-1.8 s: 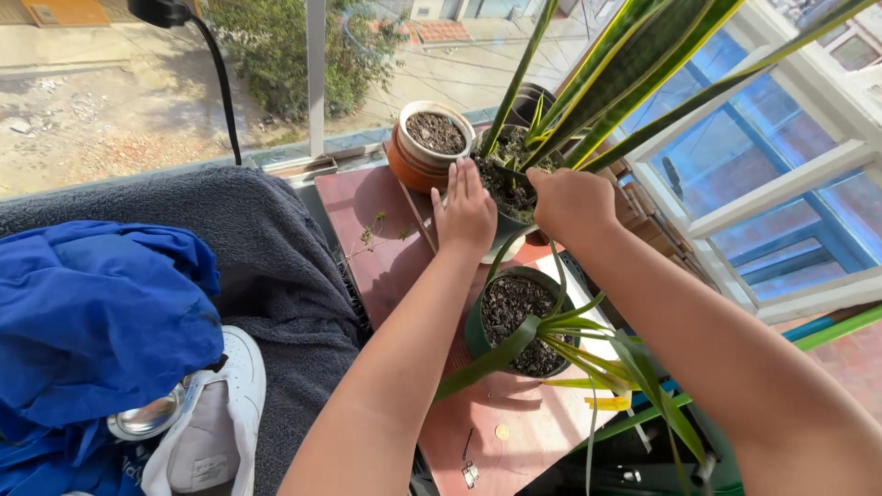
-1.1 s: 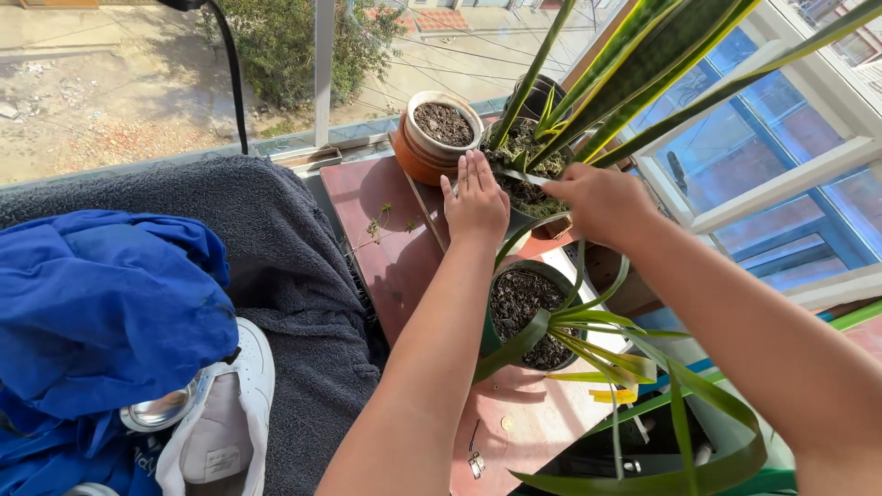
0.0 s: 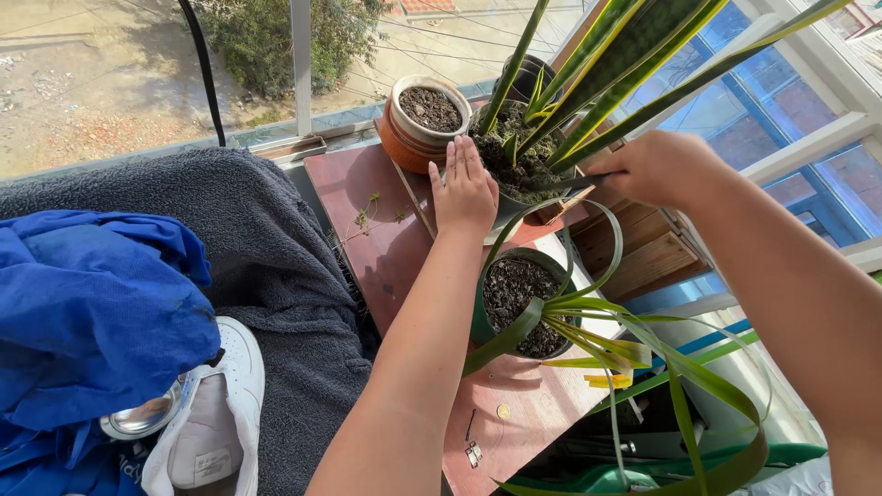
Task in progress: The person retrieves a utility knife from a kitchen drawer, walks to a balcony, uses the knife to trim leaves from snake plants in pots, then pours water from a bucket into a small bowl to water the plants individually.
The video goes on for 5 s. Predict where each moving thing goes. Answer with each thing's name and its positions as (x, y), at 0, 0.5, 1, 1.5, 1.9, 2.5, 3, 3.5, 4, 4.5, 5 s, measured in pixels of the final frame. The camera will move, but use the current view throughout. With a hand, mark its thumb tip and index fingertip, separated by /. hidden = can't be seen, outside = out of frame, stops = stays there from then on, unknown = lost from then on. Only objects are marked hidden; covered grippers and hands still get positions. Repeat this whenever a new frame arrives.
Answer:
black-handled knife: (579, 182) (587, 183) (566, 166) (565, 166) (569, 162) (529, 116) (534, 101) hidden hidden hidden (628, 179)
right hand: (609, 188)/(591, 174) (628, 183)/(608, 171) (582, 170)/(569, 157) (584, 170)/(569, 160) (599, 167)/(578, 158) (556, 109)/(557, 111) (560, 93)/(554, 94) (554, 98)/(559, 99) (554, 89)/(559, 87) (548, 122)/(528, 112) (634, 200)/(633, 168)

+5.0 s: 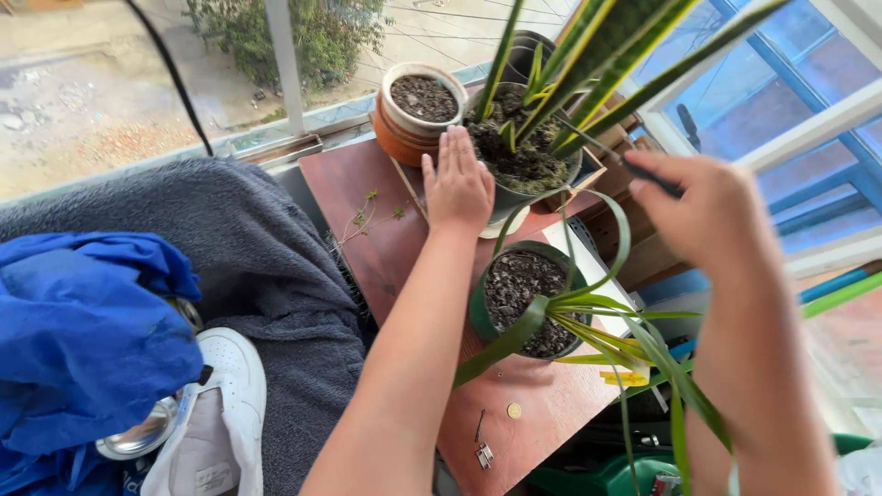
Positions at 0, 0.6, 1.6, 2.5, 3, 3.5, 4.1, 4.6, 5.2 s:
black-handled knife: (627, 165) (613, 195) (594, 208) (594, 194) (559, 156) (561, 147) (561, 147) (558, 151) (536, 159)
left hand: (480, 167)/(458, 126) (538, 136)/(548, 116) (530, 111)/(523, 117) (367, 199)/(349, 197) (470, 142)/(452, 118) (472, 149)/(455, 120) (476, 150)/(459, 121) stops
right hand: (634, 189)/(632, 152) (617, 210)/(616, 189) (598, 222)/(591, 203) (605, 225)/(601, 200) (581, 165)/(570, 155) (593, 147)/(581, 144) (584, 148)/(576, 140) (577, 148)/(572, 142) (557, 157)/(555, 156)

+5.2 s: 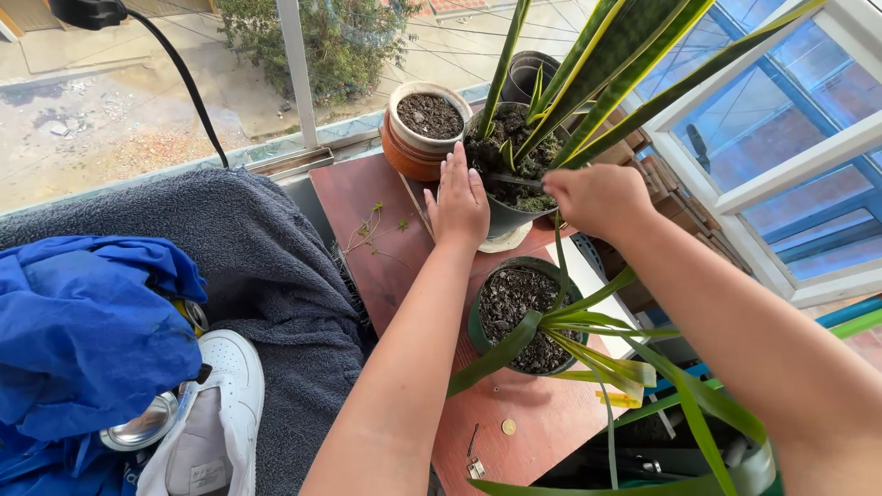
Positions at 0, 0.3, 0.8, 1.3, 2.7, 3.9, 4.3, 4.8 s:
black-handled knife: (532, 183) (557, 186) (566, 199) (578, 181) (581, 206) (588, 203) (593, 198) (613, 179)
right hand: (553, 183)/(553, 180) (577, 187)/(578, 186) (583, 205)/(582, 203) (595, 186)/(599, 186) (600, 207)/(599, 207) (608, 201)/(618, 209) (617, 200)/(628, 217) (637, 182)/(638, 184)

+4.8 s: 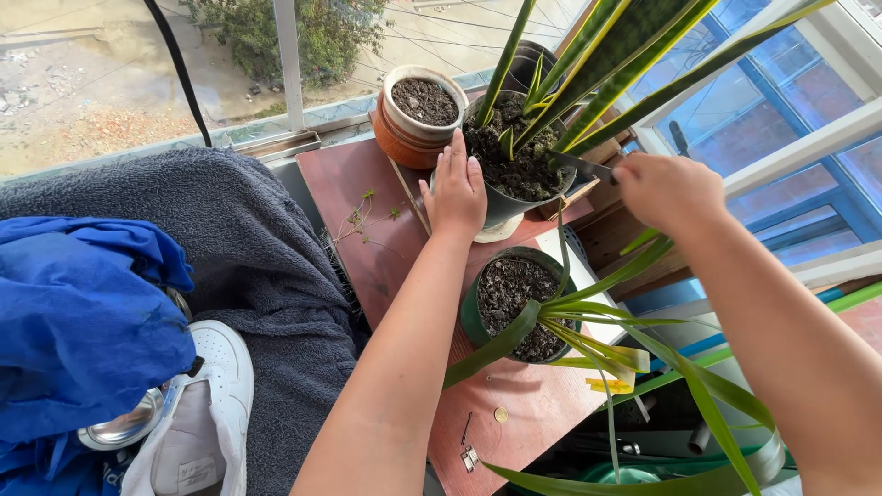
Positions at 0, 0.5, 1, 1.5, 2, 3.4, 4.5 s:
black-handled knife: (601, 172) (662, 162) (624, 137) (589, 113) (596, 113) hidden (621, 209)
right hand: (624, 175)/(624, 177) (677, 164)/(672, 166) (624, 120)/(614, 136) (614, 120)/(593, 122) (622, 114)/(605, 120) (630, 121)/(630, 138) (632, 222)/(637, 208)

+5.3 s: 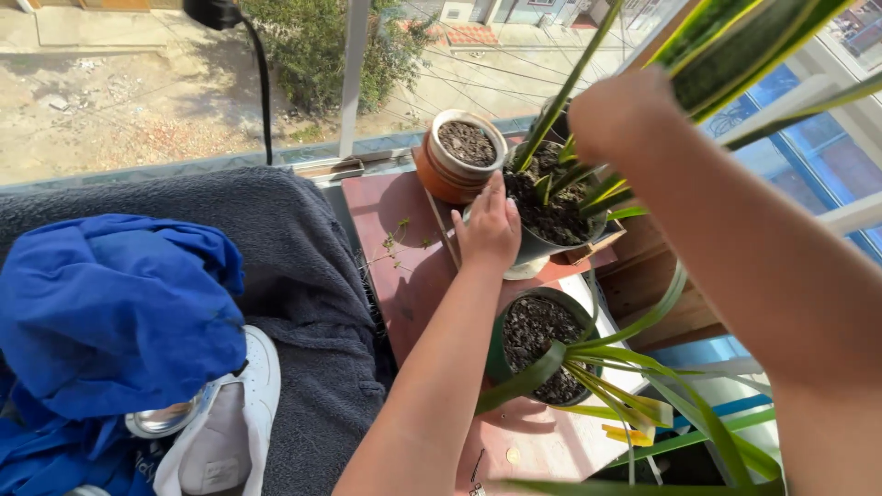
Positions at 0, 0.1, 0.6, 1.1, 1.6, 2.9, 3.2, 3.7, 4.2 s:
black-handled knife: hidden hidden hidden hidden (600, 176) (653, 483) (606, 494) (551, 467) (599, 406)
left hand: (508, 202)/(495, 170) (507, 203)/(494, 170) (509, 202)/(495, 170) (510, 203)/(497, 170) (512, 203)/(498, 170) (445, 275)/(448, 267) (488, 306)/(492, 289) (491, 321)/(494, 280) (504, 326)/(498, 282)
right hand: (599, 153)/(600, 143) (604, 129)/(604, 123) (599, 121)/(603, 125) (604, 126)/(595, 134) (634, 184)/(623, 177) outside/(667, 488) outside outside/(551, 449) (585, 399)/(586, 389)

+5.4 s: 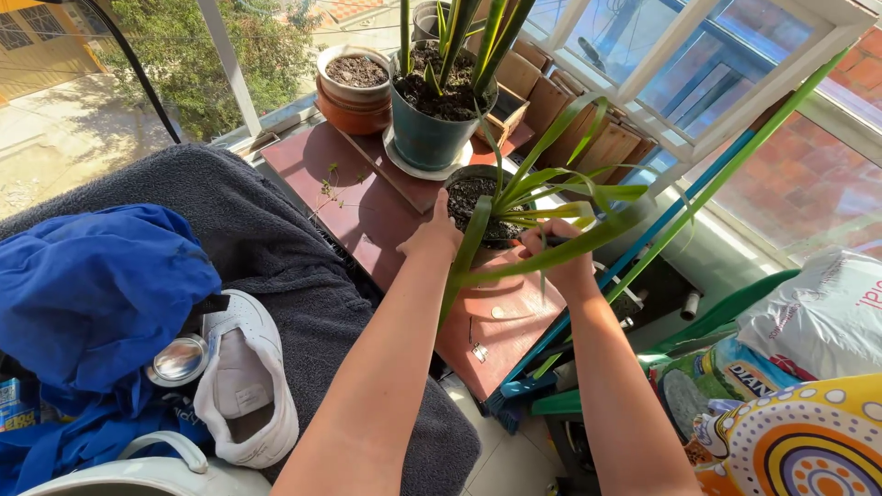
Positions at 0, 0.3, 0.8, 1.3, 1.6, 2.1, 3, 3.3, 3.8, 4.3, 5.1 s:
black-handled knife: (546, 238) (572, 229) (546, 222) (523, 229) (560, 238) (574, 227) (542, 242) (556, 282) (565, 298) (604, 285) (620, 284)
left hand: (453, 223)/(439, 188) (452, 226)/(440, 189) (456, 230)/(441, 188) (454, 231)/(441, 186) (452, 237)/(443, 191) (453, 230)/(441, 187) (457, 226)/(444, 186) (460, 229)/(446, 187) (448, 212)/(439, 187) (558, 302)/(562, 297) (573, 178)/(581, 132)
right hand: (528, 234)/(531, 240) (540, 216)/(543, 219) (527, 209)/(529, 210) (508, 212)/(511, 217) (538, 223)/(542, 227) (563, 217)/(570, 225) (525, 227)/(530, 237) (538, 261)/(544, 259) (612, 310)/(578, 295) (639, 293)/(616, 284) (658, 288)/(643, 293)

